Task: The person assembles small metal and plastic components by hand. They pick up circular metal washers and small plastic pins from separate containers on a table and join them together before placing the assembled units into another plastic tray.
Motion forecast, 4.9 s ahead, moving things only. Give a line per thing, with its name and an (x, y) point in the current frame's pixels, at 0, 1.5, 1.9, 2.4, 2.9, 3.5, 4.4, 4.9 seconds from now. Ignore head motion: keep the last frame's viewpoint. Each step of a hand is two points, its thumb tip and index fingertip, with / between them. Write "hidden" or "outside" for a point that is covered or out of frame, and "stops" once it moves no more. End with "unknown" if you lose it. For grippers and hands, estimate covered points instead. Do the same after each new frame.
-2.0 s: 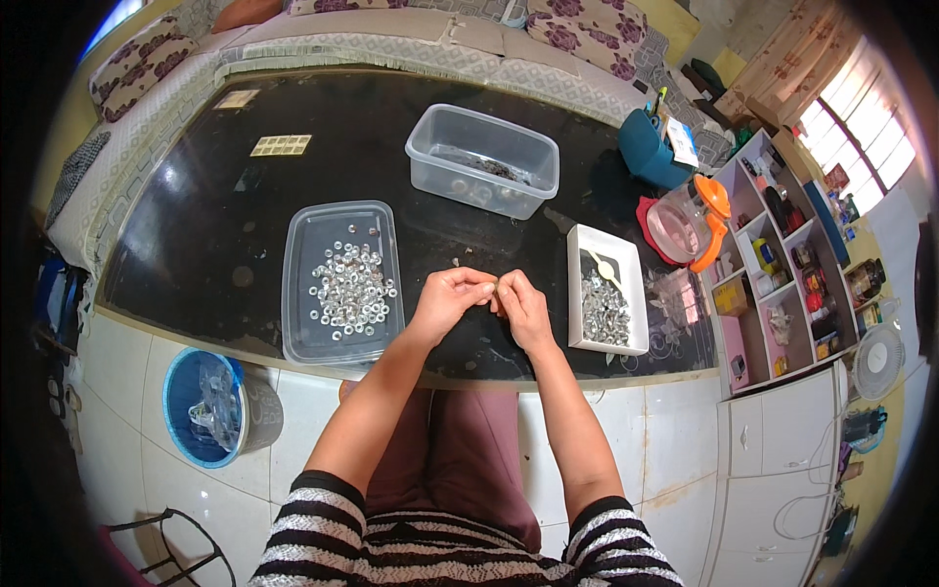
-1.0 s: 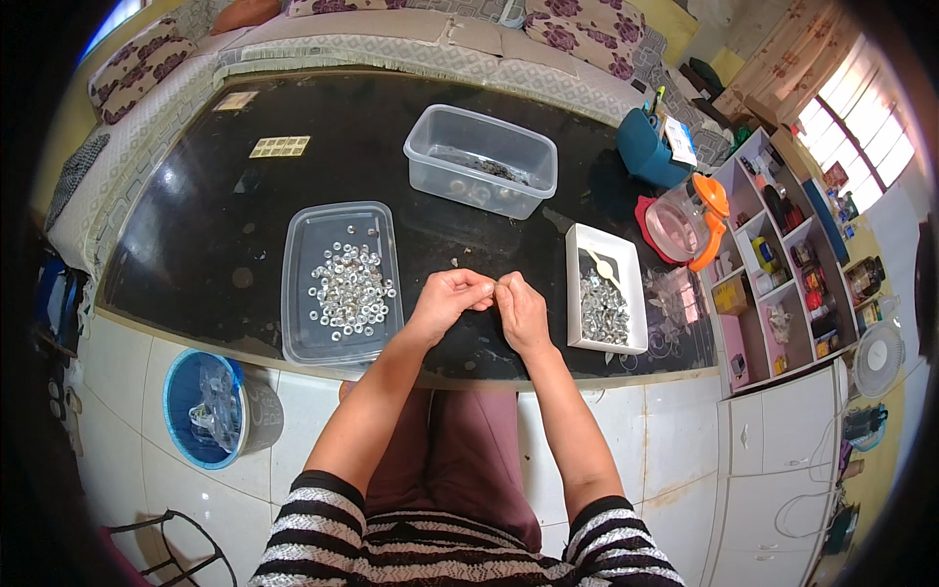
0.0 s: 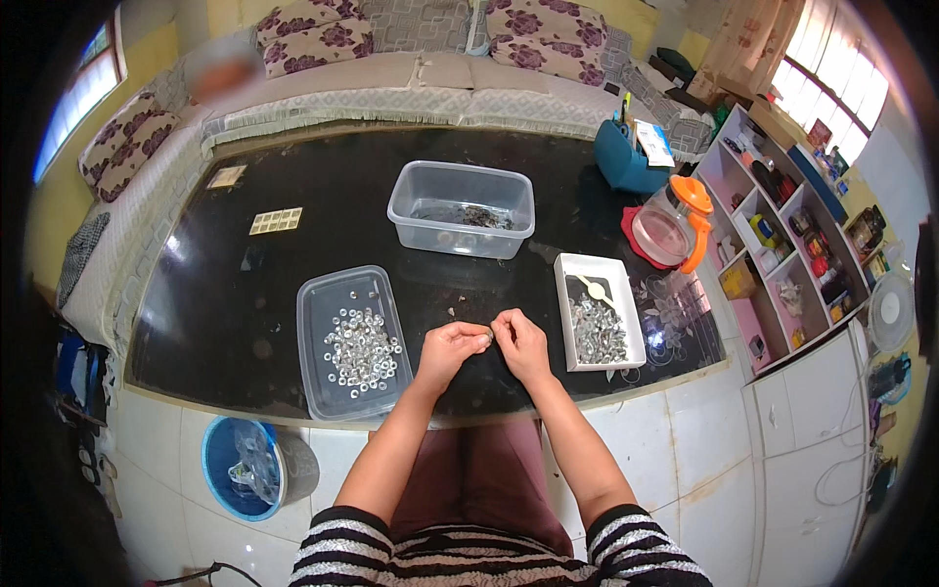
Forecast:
small metal fastener assembly: (490, 332) (481, 330) (484, 336) (483, 336) (486, 339) (486, 337) (515, 265) (519, 207)
right hand: (497, 324)/(503, 325) (490, 332)/(494, 325) (490, 336)/(493, 334) (490, 333)/(490, 337) (493, 338)/(490, 342) (493, 332)/(490, 340) (516, 275)/(516, 272) (529, 218)/(527, 208)

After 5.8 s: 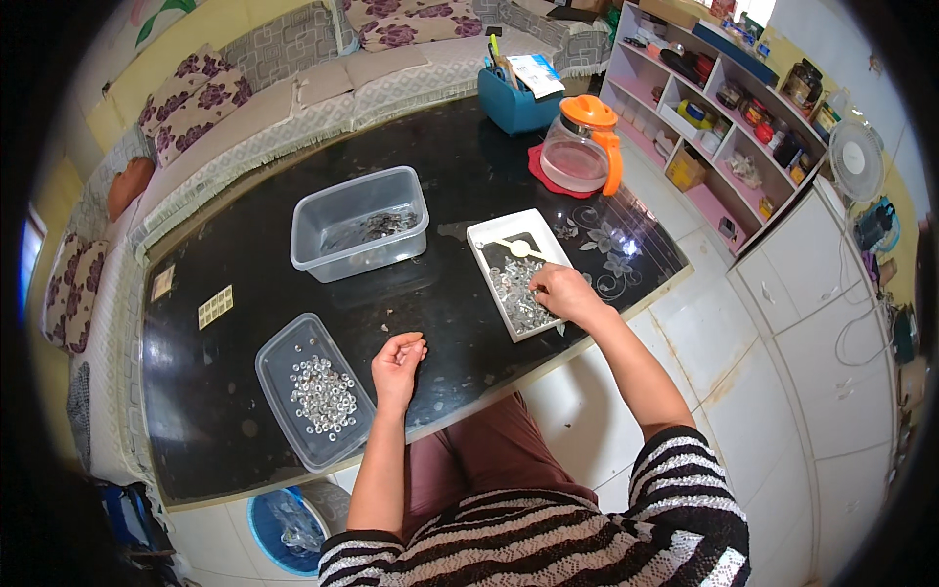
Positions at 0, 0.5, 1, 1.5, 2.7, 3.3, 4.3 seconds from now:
small silver pin: hidden (538, 283) (539, 288) (539, 287) (426, 345) stops
left hand: (420, 344)/(419, 335) (424, 343)/(424, 335) (504, 299)/(499, 288) (506, 297)/(500, 294) (419, 351)/(419, 343) stops
right hand: (539, 295)/(535, 287) (545, 287)/(546, 281) (540, 296)/(544, 288) (541, 292)/(544, 285) (428, 350)/(428, 342) stops

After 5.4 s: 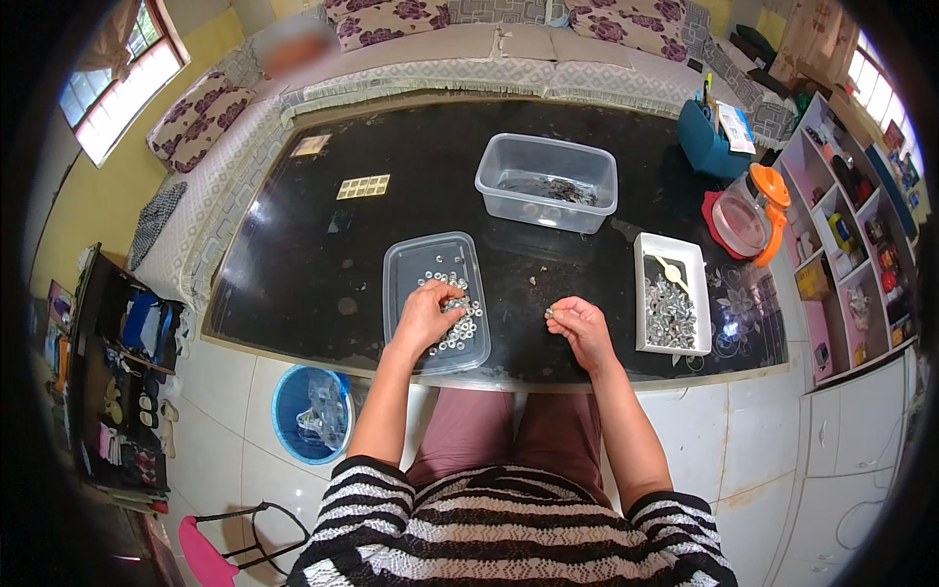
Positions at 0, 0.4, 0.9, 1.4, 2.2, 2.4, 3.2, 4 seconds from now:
round metal washer: hidden hidden (461, 300) (510, 313) (545, 322) stops
left hand: (459, 312)/(458, 294) (459, 314)/(456, 300) (457, 307)/(456, 297) (508, 318)/(510, 308) (542, 329)/(546, 315) stops

